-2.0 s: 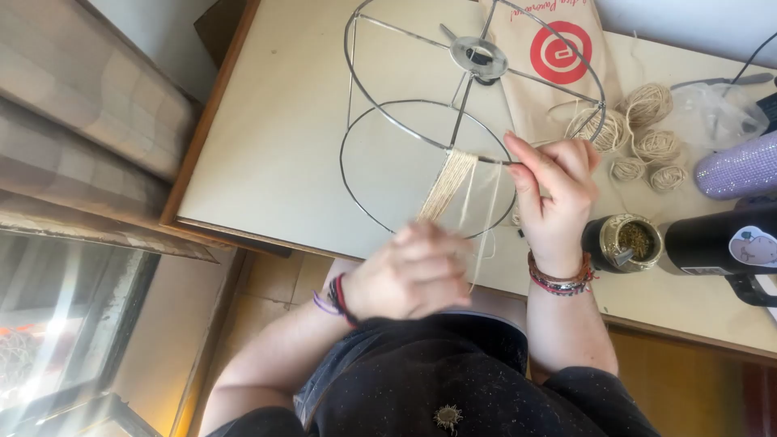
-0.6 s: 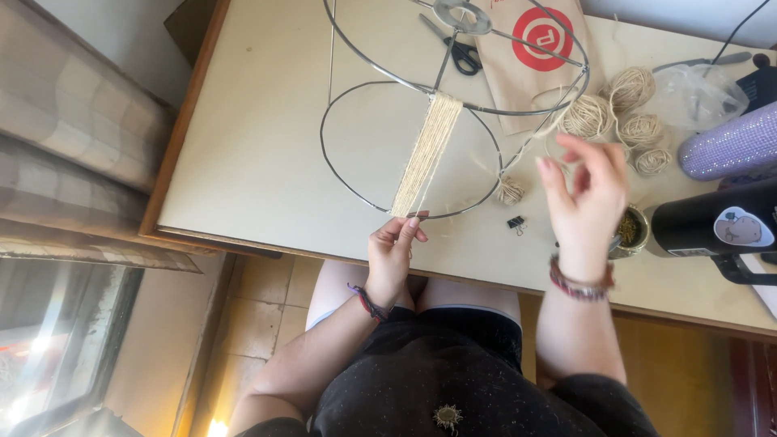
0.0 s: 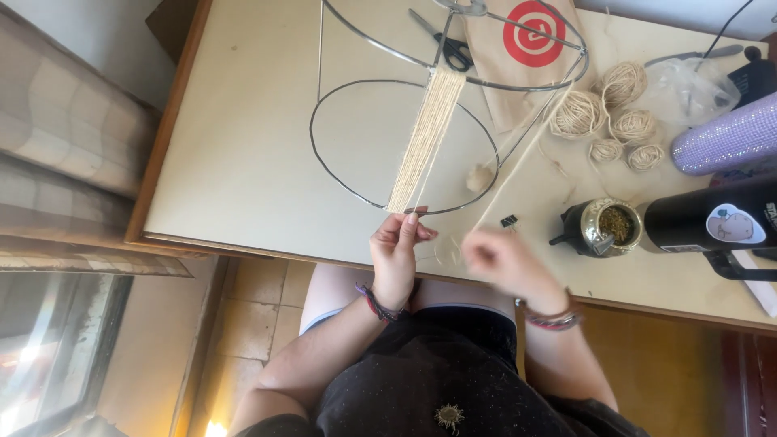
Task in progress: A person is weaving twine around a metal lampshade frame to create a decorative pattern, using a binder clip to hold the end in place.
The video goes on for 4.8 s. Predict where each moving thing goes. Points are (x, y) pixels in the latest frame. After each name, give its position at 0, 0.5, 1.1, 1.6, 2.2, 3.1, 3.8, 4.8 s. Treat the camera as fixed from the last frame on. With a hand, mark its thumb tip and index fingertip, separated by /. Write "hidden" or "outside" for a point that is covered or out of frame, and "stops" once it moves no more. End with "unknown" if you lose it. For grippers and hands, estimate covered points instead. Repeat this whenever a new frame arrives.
metal wire lampshade frame: (430, 73) (428, 76) (424, 80) (421, 84) (424, 75) (426, 84) (426, 90) (419, 108)
small working ball of twine: (480, 178) (429, 172) stops
left hand: (413, 214)/(426, 213) (408, 215)/(415, 235) (405, 214)/(417, 217) (402, 216)/(416, 220) (413, 211)/(425, 215) (409, 224)/(410, 226) (409, 220)/(409, 218) (445, 164)/(434, 163)
right hand: (466, 256)/(466, 256) (556, 131)/(599, 110) (448, 255)/(454, 278) (508, 135)/(529, 117) (469, 243)/(493, 242) (415, 226)/(418, 220) (420, 226)/(420, 223) (416, 219)/(407, 214)

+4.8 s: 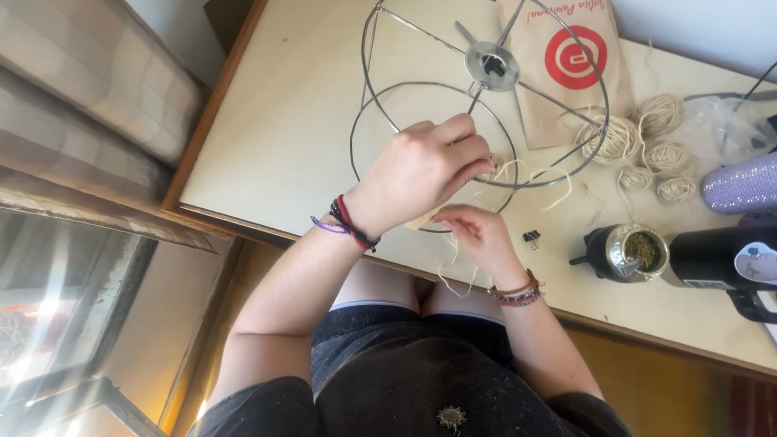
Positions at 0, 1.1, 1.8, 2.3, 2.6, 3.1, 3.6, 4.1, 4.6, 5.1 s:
metal wire lampshade frame: (464, 109) (460, 108) (466, 110) (469, 100) (457, 96) (461, 96) (461, 88) (467, 86) (465, 89) (462, 95)
left hand: (489, 163)/(478, 161) (465, 192)/(469, 171) (480, 174)/(468, 180) (465, 286)/(455, 287) (413, 239)/(429, 244) (445, 238)/(442, 221) (448, 224)/(451, 214) (453, 216)/(463, 224) (439, 231)/(435, 253) (429, 231)/(426, 250)
right hand: (442, 219)/(435, 214) (531, 138)/(536, 135) (523, 216)/(521, 204) (517, 163)/(520, 140) (496, 164)/(497, 136) (505, 164)/(498, 158) (481, 298)/(479, 305) (483, 193)/(475, 171) (463, 196)/(459, 201) (441, 228)/(442, 225)

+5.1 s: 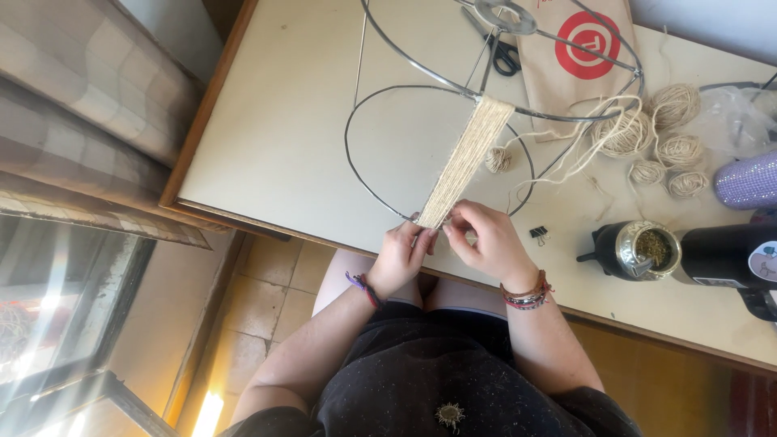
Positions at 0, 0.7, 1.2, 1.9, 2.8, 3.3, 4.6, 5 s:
metal wire lampshade frame: (469, 85) (469, 95) (472, 96) (469, 103) (472, 106) (480, 101) (475, 108) (475, 108)
black binder clip: (538, 232) (538, 232) (538, 232) hidden hidden hidden (544, 227) (553, 235)
left hand: (432, 228)/(429, 247) (429, 205)/(435, 209) (470, 192)/(461, 168) (495, 169)/(487, 165) (498, 184)/(490, 188) (466, 309)/(460, 307) (432, 229)/(439, 239) (441, 219)/(439, 238)
right hand: (445, 225)/(447, 222) (445, 231)/(440, 230) (447, 233)/(444, 234) (516, 139)/(506, 125) (496, 195)/(508, 193) (493, 189)/(487, 175) (549, 227)/(555, 234) (559, 242)/(567, 243)

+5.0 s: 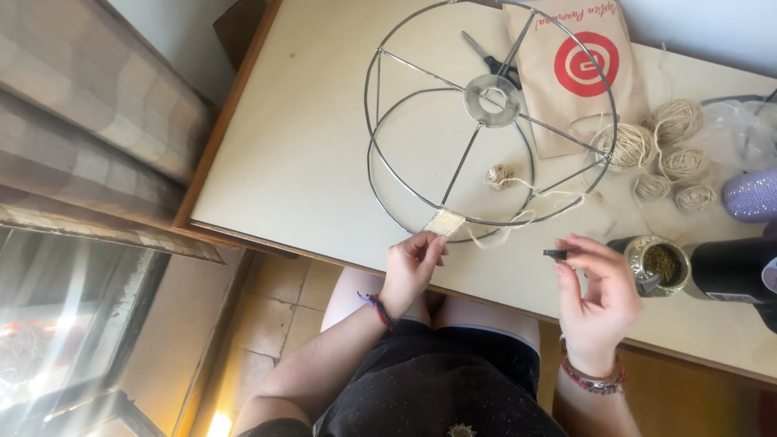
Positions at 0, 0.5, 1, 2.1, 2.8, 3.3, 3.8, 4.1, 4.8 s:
metal wire lampshade frame: (475, 130) (475, 130) (475, 130) (475, 130) (475, 130) (473, 129) (470, 99) (469, 125) (470, 125)
small working ball of twine: (498, 176) (498, 176) (498, 176) (542, 187) (541, 282) (551, 279) (518, 158) (508, 130) (481, 161)
black binder clip: (555, 254) (469, 213) (463, 215) (463, 215) (463, 215) (463, 215) (427, 146) (440, 206) (446, 201)
left hand: (444, 239)/(443, 257) (441, 237)/(442, 254) (416, 243)/(425, 245) (546, 213)/(577, 195) (528, 296)/(541, 276) (473, 229)/(475, 238) (475, 228)/(483, 226) (458, 238)/(467, 240) (496, 293)/(501, 290)
right hand: (559, 261)/(568, 262) (474, 212)/(473, 200) (579, 254)/(576, 250) (533, 201)/(535, 166) (536, 276)/(526, 260) (530, 275)/(550, 255) (510, 244)/(537, 209) (538, 228)/(534, 216) (474, 171)/(477, 149)

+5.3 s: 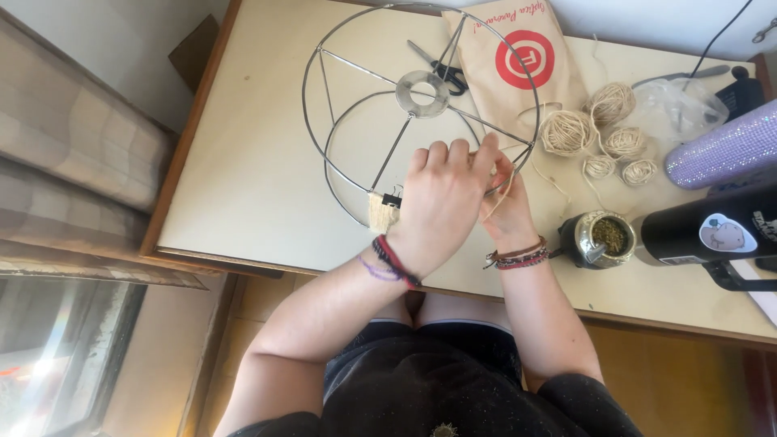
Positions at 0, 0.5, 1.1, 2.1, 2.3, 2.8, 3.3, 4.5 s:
metal wire lampshade frame: (413, 126) (413, 126) (413, 126) (419, 99) (421, 81) (424, 100) (426, 123) (426, 123)
small working ball of twine: (492, 170) (527, 331) (493, 240) (521, 207) (498, 206) (468, 182) (449, 182) (499, 199)
black binder clip: (392, 199) (392, 199) (392, 199) (397, 141) (402, 99) (415, 141) (412, 196) (412, 196)
left hand: (481, 164)/(489, 143) (525, 334)/(542, 318) (493, 250)/(493, 229) (425, 217)/(427, 221) (431, 210)/(437, 206) (432, 223)/(442, 219) (422, 229)/(432, 221) (514, 227)/(510, 218)
right hand: (474, 177)/(483, 161) (532, 246)/(480, 231) (507, 252)/(511, 230) (459, 264)/(480, 228) (430, 240)/(442, 205) (482, 231)/(481, 216) (441, 187)/(444, 169) (515, 234)/(519, 221)

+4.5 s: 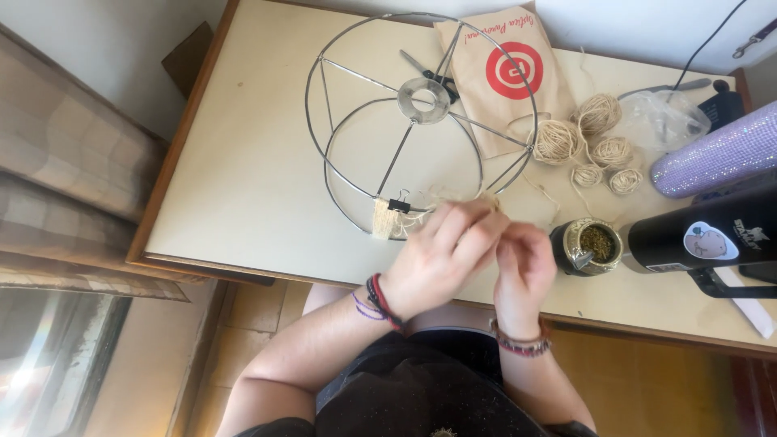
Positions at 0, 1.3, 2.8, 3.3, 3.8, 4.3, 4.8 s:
small working ball of twine: (488, 206) (497, 264) (490, 267) (488, 268) (453, 281) (438, 285) (466, 274)
left hand: (502, 234)/(498, 225) (375, 359)/(358, 342) (471, 266)/(476, 242) (417, 339)/(406, 340) (458, 296)/(459, 261) (452, 294)/(445, 278) (426, 274)/(423, 281)
right hand: (505, 241)/(509, 228) (501, 278)/(515, 274) (491, 279)/(505, 267) (493, 281)/(504, 269) (470, 290)/(471, 273) (449, 293)/(449, 279) (478, 283)/(483, 272)

